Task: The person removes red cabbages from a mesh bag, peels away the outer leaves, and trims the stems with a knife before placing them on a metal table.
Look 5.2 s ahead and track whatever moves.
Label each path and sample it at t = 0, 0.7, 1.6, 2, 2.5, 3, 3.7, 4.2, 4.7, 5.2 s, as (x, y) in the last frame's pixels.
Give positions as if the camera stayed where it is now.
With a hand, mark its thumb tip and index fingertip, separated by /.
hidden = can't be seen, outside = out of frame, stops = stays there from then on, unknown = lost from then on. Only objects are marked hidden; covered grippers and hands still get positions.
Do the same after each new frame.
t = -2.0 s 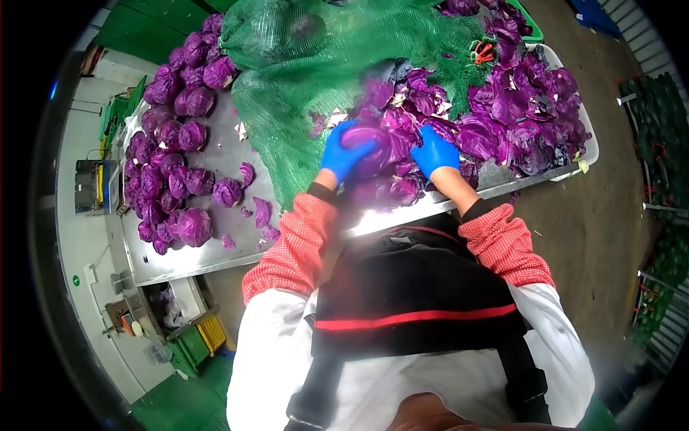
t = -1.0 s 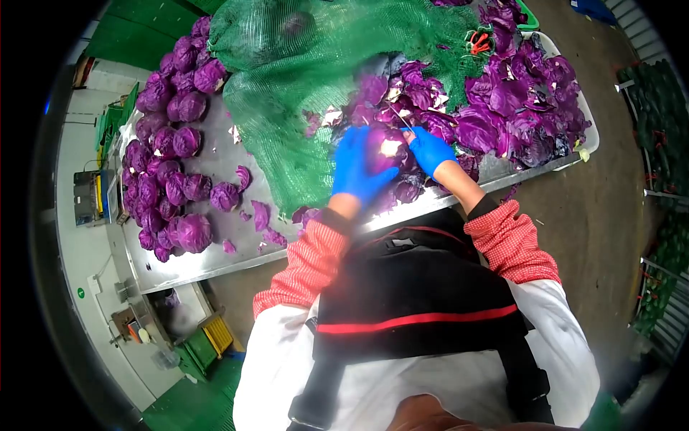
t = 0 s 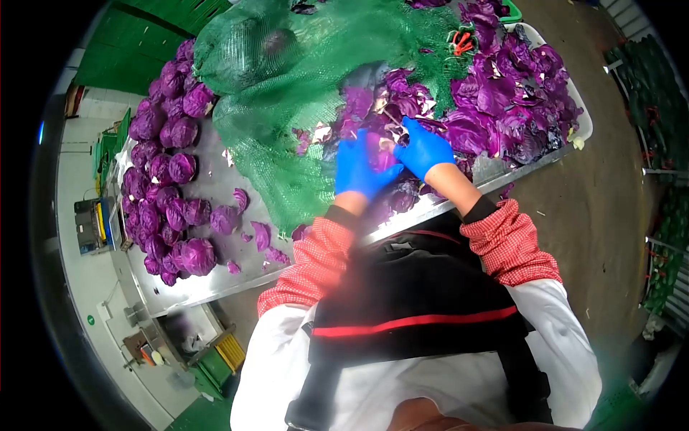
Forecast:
red cabbage: (378, 152) (379, 161) (372, 167) (368, 186) (326, 181) (355, 175) (373, 159) (363, 176) (357, 168) (339, 168)
curved knife: (396, 125) (395, 124) hidden hidden hidden (372, 149) hidden hidden (385, 138) (381, 179)
left hand: (403, 170)/(365, 129) (396, 173)/(362, 138) (385, 177)/(358, 139) (376, 204)/(353, 166) (296, 176)/(325, 158) (370, 190)/(335, 156) (390, 172)/(354, 146) (378, 190)/(347, 158) (328, 177)/(344, 145) (355, 179)/(317, 150)
right hand: (393, 145)/(408, 119) (405, 144)/(410, 133) (407, 144)/(413, 140) (387, 137)/(389, 127) (406, 132)/(411, 116) (374, 158)/(377, 171) (405, 156)/(412, 159) (394, 144)/(401, 136) (378, 158)/(390, 135) (404, 185)/(403, 180)

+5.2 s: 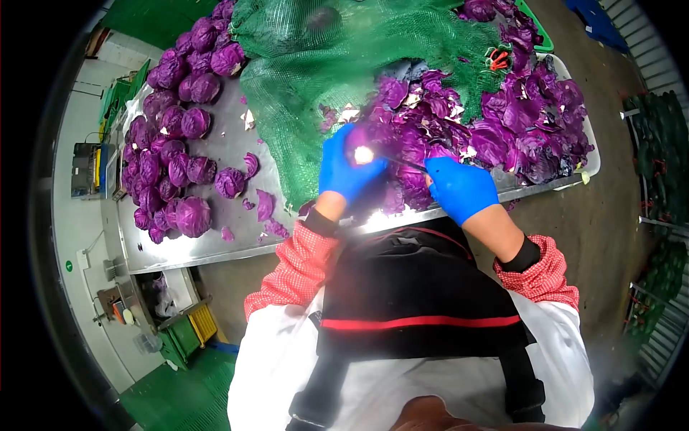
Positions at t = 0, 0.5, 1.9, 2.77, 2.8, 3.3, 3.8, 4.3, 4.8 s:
red cabbage: (368, 148) (382, 158) (330, 146) (202, 179) (193, 180) hidden hidden hidden hidden
curved knife: (411, 165) (387, 129) (358, 115) (313, 144) (317, 143) (371, 148) (377, 177) (478, 132) (461, 147)
green mesh bag: (323, 92) (323, 92) (323, 92) (323, 92) (323, 92) (323, 92) (334, 80) (309, 80) (343, 111)
pile of loose cabbage leaves: (494, 137) (494, 137) (494, 137) (494, 137) (494, 137) (494, 137) (494, 137) (508, 124) (508, 138)
small dark veined cabbage: hidden hidden hidden hidden hidden hidden hidden (382, 73) (440, 52)
left hand: (383, 162)/(350, 126) (398, 177)/(372, 128) (294, 143)/(329, 130) (215, 175)/(199, 167) (208, 174)/(192, 168) (285, 99)/(296, 92) (258, 85)/(240, 89) (196, 37)/(203, 26) (233, 95)/(215, 87)
right hand: (433, 175)/(432, 171) (401, 152)/(407, 134) (351, 134)/(347, 111) (313, 160)/(311, 160) (318, 160)/(316, 161) (369, 167)/(362, 153) (390, 192)/(386, 155) (472, 140)/(487, 115) (453, 160)/(471, 128)

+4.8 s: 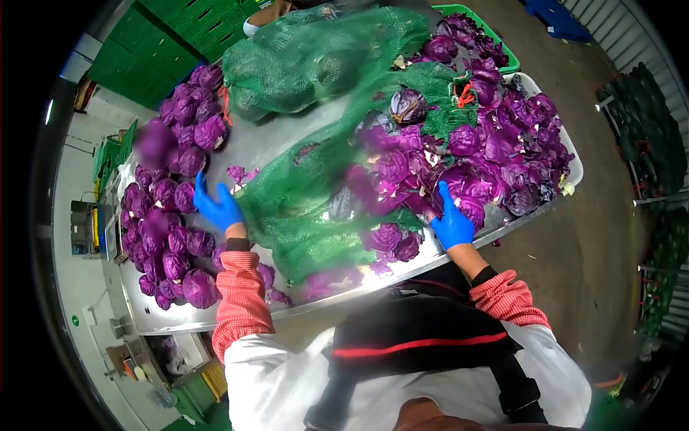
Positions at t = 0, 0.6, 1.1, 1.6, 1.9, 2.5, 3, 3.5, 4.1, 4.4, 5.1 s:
curved knife: (438, 203) (530, 120) (456, 179) (436, 162) (452, 147) (468, 151) (502, 147) (520, 162) (541, 168) (551, 170) (531, 178)
green mesh bag: (323, 189) (350, 185) (352, 186) (371, 178) (395, 170) (337, 178) stops
pile of loose cabbage leaves: (484, 178) (523, 110) (543, 134) stops
left hand: (220, 183)/(202, 176) (358, 206)/(342, 203) (294, 164)/(289, 166) (318, 159)/(308, 154) (376, 194)/(369, 184) (361, 149)/(345, 142) (493, 164)/(491, 152) (532, 176)/(524, 173) (548, 181)/(543, 178) (545, 178)/(545, 175) (555, 183)/(551, 186)
right hand: (432, 216)/(446, 182) (525, 124)/(536, 108) (457, 190)/(448, 166) (429, 174)/(427, 159) (445, 156)/(445, 147) (472, 152)/(445, 166) (504, 146)/(481, 154) (518, 165)/(516, 147) (541, 179)/(529, 174) (554, 168)/(544, 180) (538, 167)/(522, 186)

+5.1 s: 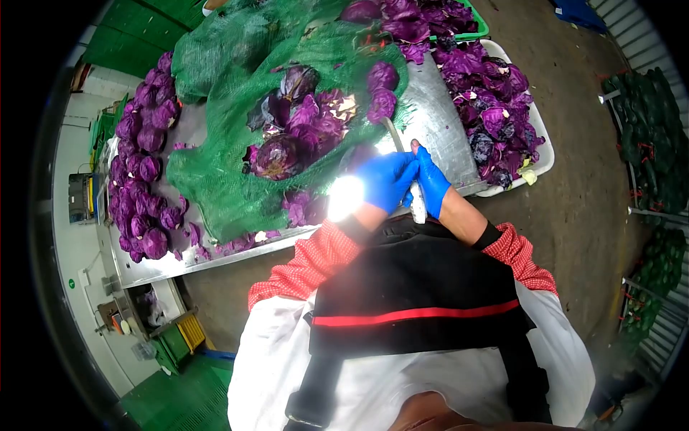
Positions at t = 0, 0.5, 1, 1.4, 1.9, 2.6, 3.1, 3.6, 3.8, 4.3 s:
curved knife: (404, 156) (408, 161) (419, 162) (414, 160) (397, 167) (337, 129) (311, 124) (427, 143) (410, 138) (404, 118)
red cabbage with dark outer leaves: (277, 156) (277, 156) (277, 156) (277, 156) (277, 156) (277, 156) (282, 145) (371, 124) (375, 123) (383, 114)
left hand: (419, 164)/(418, 168) (403, 168)/(399, 165) (411, 173)/(408, 168) (403, 172)/(406, 170) (386, 171)/(388, 170) (234, 156)/(233, 150) (257, 148)/(264, 142) (375, 139)/(352, 108) (381, 131)/(349, 105) (396, 127)/(367, 98)
right hand: (416, 142)/(389, 165) (408, 157)/(395, 174) (414, 166)/(403, 171) (406, 169)/(400, 166) (397, 172)/(389, 184) (333, 134)/(324, 153) (302, 131)/(311, 144) (415, 146)/(414, 147) (414, 146)/(409, 130) (411, 122)/(412, 127)

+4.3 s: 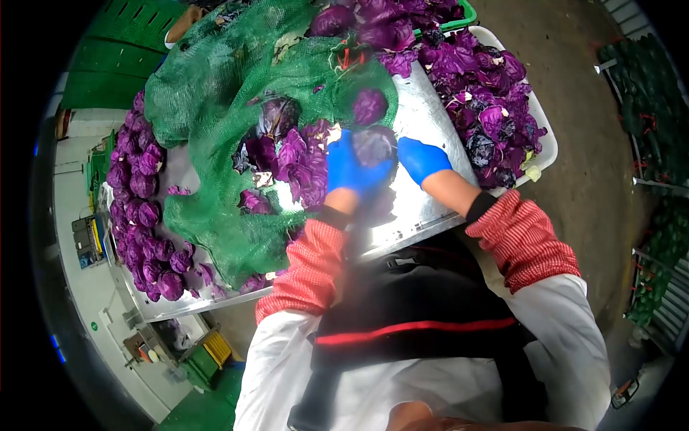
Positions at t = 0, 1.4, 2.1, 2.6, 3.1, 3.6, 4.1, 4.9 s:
curved knife: (396, 147) (397, 143) (378, 173) (380, 169) (372, 175) (391, 169) (364, 180) (376, 194)
red cabbage with dark outer leaves: (372, 151) (358, 209) (352, 215) (357, 207) (355, 202) (367, 195) (351, 208) (352, 201)
left hand: (389, 163)/(353, 132) (367, 203)/(336, 187) (353, 209)/(315, 187) (366, 211)/(337, 180) (351, 196)/(331, 195) (370, 201)/(341, 179) (374, 211)/(333, 187) (371, 204)/(332, 180)
right hand: (405, 151)/(406, 154) (406, 155)/(410, 155) (388, 188)/(386, 172) (374, 188)/(385, 161) (383, 187)/(385, 168) (399, 177)/(402, 174) (374, 192)/(377, 186) (386, 201)/(391, 196)

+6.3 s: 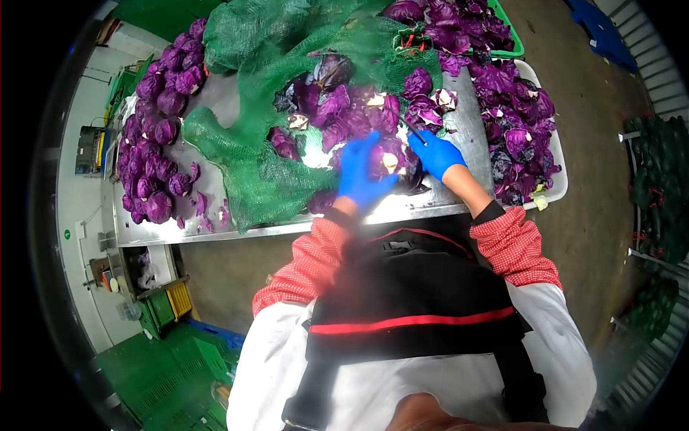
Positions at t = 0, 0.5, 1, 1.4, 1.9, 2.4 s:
curved knife: (416, 133) (422, 159) (377, 138) (405, 127) (403, 149) (404, 137)
red cabbage with dark outer leaves: (386, 162) (387, 161) (383, 167) (370, 170) (381, 167) (385, 168)
left hand: (398, 176)/(375, 135) (399, 165)/(379, 131) (402, 178)/(381, 138) (380, 185)/(357, 150) (391, 182)/(372, 145) (396, 182)/(374, 148)
right hand: (410, 141)/(412, 138) (434, 168)/(439, 166) (393, 146)/(394, 142) (396, 143)/(414, 125) (405, 165)/(409, 154) (407, 162)/(409, 147)

